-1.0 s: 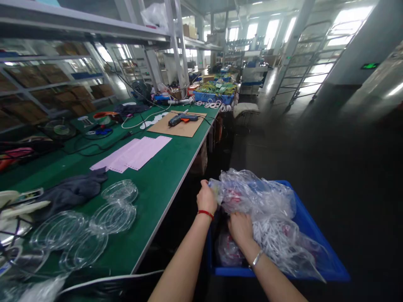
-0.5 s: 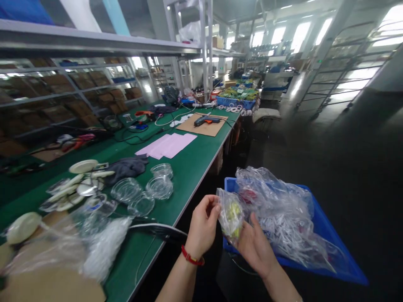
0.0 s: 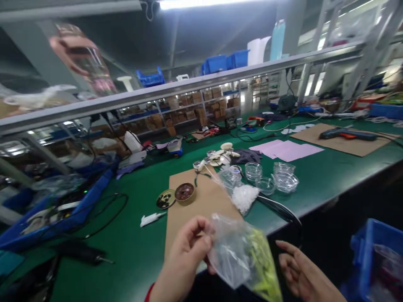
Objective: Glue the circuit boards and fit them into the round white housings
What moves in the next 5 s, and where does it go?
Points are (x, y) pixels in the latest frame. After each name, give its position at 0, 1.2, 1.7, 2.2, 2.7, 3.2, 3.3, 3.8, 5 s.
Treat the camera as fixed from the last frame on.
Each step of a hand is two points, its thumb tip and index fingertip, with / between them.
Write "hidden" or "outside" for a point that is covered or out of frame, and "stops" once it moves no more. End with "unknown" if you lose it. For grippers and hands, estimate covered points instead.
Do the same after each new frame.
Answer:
clear bag of yellow parts: (242, 256) (148, 188) stops
clear bag of white plastic parts: (241, 195) (241, 195) (241, 195) (241, 195) (241, 195) (231, 197) (233, 198) (246, 184) (223, 175)
round housing and board with white cable: hidden hidden (193, 162) (179, 145) (180, 181) (183, 194) (182, 194) (184, 195) (224, 190)
left hand: (214, 233)/(213, 233) (155, 246)/(162, 244) unknown
right hand: (284, 250)/(272, 243) (193, 171)/(193, 168) (191, 161)/(193, 158) (183, 146)/(182, 145) (189, 172)/(189, 168) (225, 204)/(213, 187) (227, 199)/(217, 190) (240, 169)/(237, 171) (253, 202)/(249, 197)

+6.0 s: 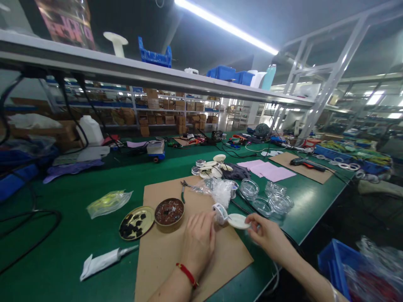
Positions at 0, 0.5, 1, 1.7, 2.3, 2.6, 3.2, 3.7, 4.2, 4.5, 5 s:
round housing and board with white cable: (231, 218) (283, 163) (235, 158) stops
round housing and board with black cable: hidden hidden (220, 158) (208, 175) (180, 214) (184, 221) (193, 223) (178, 243) stops
white glue tube: (103, 263) (103, 263) (103, 263) (103, 263) (103, 263) (103, 263) (107, 260) (107, 237) (146, 232) (148, 232) (150, 237)
left hand: (209, 224)/(217, 214) (214, 230)/(222, 222) (212, 228)/(219, 222) (211, 227)/(219, 223) (179, 228)/(161, 206) (179, 230)/(159, 212) (116, 249)/(116, 239) (120, 231)/(114, 227) (150, 231)/(145, 222) (148, 233)/(144, 224) (153, 234)/(151, 225)
right hand: (250, 230)/(246, 226) (274, 140)/(274, 141) (232, 156)/(233, 154) unknown

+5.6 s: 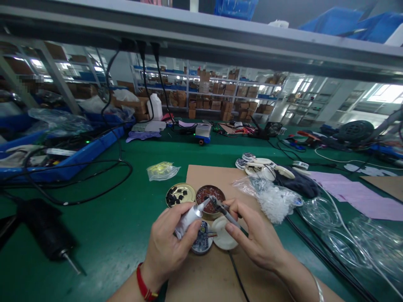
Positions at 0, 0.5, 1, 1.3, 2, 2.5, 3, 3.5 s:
round housing and board with black cable: (214, 235) (214, 235) (214, 235) (214, 235) (216, 212) (222, 217) (230, 214) (244, 218)
white glue tube: (190, 218) (189, 218) (186, 213) (188, 216) (184, 219) (181, 216) (182, 203) (170, 203)
green-handled cutting pliers: (225, 213) (226, 211) (242, 193) (233, 195) (232, 194) stops
left hand: (197, 220)/(195, 208) (196, 220)/(195, 207) (195, 211)/(194, 205) (200, 223)/(193, 223) (210, 234)/(199, 209) (199, 217)/(195, 211) (186, 200)/(189, 198) (164, 200)/(157, 193)
right hand: (227, 223)/(234, 225) (229, 222)/(237, 224) (241, 196)/(240, 206) (235, 199)/(239, 200) (251, 196)/(246, 229) (217, 226)/(214, 207) (220, 226)/(221, 204) (226, 222)/(227, 203)

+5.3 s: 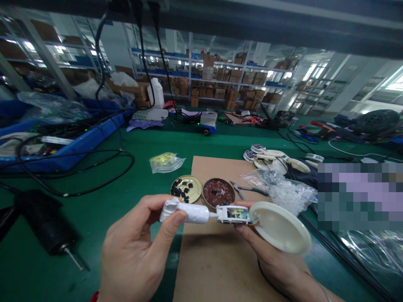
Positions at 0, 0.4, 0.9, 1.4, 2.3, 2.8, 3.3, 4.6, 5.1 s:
round housing and board with black cable: (261, 222) (262, 207) (288, 193) (299, 190) (297, 188) (298, 188) (296, 189) (269, 201) (252, 209)
white glue tube: (188, 213) (178, 194) (190, 227) stops
small black insert: hidden hidden hidden hidden (224, 186) (224, 189) (223, 193) (221, 197) (228, 206)
left hand: (180, 212)/(175, 202) (169, 189)/(168, 184) (184, 198)/(185, 196) (196, 184)/(198, 184) (228, 187)/(225, 185) (231, 194)/(222, 187) (224, 196)/(222, 194) (213, 197)/(206, 193) (215, 208)/(221, 205)
right hand: (238, 223)/(234, 209) (247, 211)/(246, 191) (274, 192)/(270, 175) (288, 186)/(280, 170) (285, 186)/(279, 170) (286, 187)/(280, 170) (283, 187)/(279, 173) (265, 208)/(252, 189) (247, 217)/(237, 195)

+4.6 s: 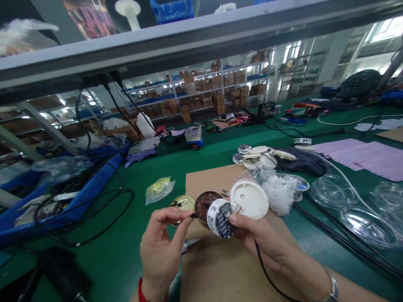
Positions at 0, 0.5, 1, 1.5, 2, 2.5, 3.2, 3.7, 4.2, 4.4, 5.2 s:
round housing and board with black cable: (237, 208) (228, 218) (226, 217) (223, 224) (220, 232) (234, 234) stops
white glue tube: (187, 245) (187, 245) (187, 245) (172, 253) (150, 250) (186, 240) (196, 246) (196, 248) (197, 249) (196, 248) (173, 218)
small black insert: (194, 216) (198, 223) (202, 226) hidden hidden hidden hidden hidden hidden hidden hidden
left hand: (187, 218)/(178, 217) (191, 227)/(189, 225) (190, 241)/(199, 228) (171, 255)/(173, 247) (152, 258)/(151, 244) (176, 241)/(174, 232) (185, 252)/(185, 239) (186, 255)/(187, 242) (187, 255)/(187, 241) (186, 255)/(186, 241) (170, 227)/(170, 214)
right hand: (230, 217)/(224, 198) (221, 228)/(216, 207) (220, 223)/(215, 207) (217, 235)/(212, 217) (214, 254)/(209, 221) (226, 254)/(225, 227) (224, 251)/(223, 224) (222, 249)/(220, 222) (222, 249)/(220, 222) (222, 250)/(220, 220) (224, 250)/(222, 218)

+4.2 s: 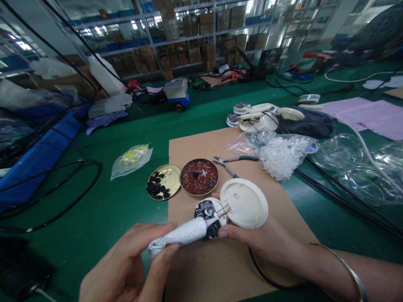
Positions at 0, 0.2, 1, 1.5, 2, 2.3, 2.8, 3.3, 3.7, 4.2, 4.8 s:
clear bag of yellow parts: (131, 160) (131, 160) (131, 160) (131, 160) (139, 157) (136, 162) (120, 161) (117, 161) (115, 163) stops
round housing and board with black cable: (229, 209) (230, 209) (231, 208) (247, 200) (243, 202) (241, 200) (236, 200) (237, 201) (235, 203) (239, 207) (237, 208)
white glue tube: (183, 233) (181, 231) (148, 195) (163, 243) (162, 235) stops
left hand: (168, 243)/(167, 230) (168, 243)/(164, 229) (141, 209)/(142, 191) (152, 240)/(149, 233) (134, 157)/(133, 156) (131, 149)/(127, 149) (101, 143)/(94, 140) (127, 173)/(123, 170) (131, 176)/(128, 178) (132, 178)/(128, 179) (129, 181)/(127, 187)
right hand: (218, 231)/(213, 196) (218, 230)/(213, 193) (221, 233)/(216, 190) (234, 214)/(226, 181) (236, 220)/(222, 185) (235, 218)/(220, 186) (228, 217)/(218, 185) (229, 219)/(218, 187) (226, 219)/(217, 187) (229, 229)/(214, 193) (227, 225)/(216, 193)

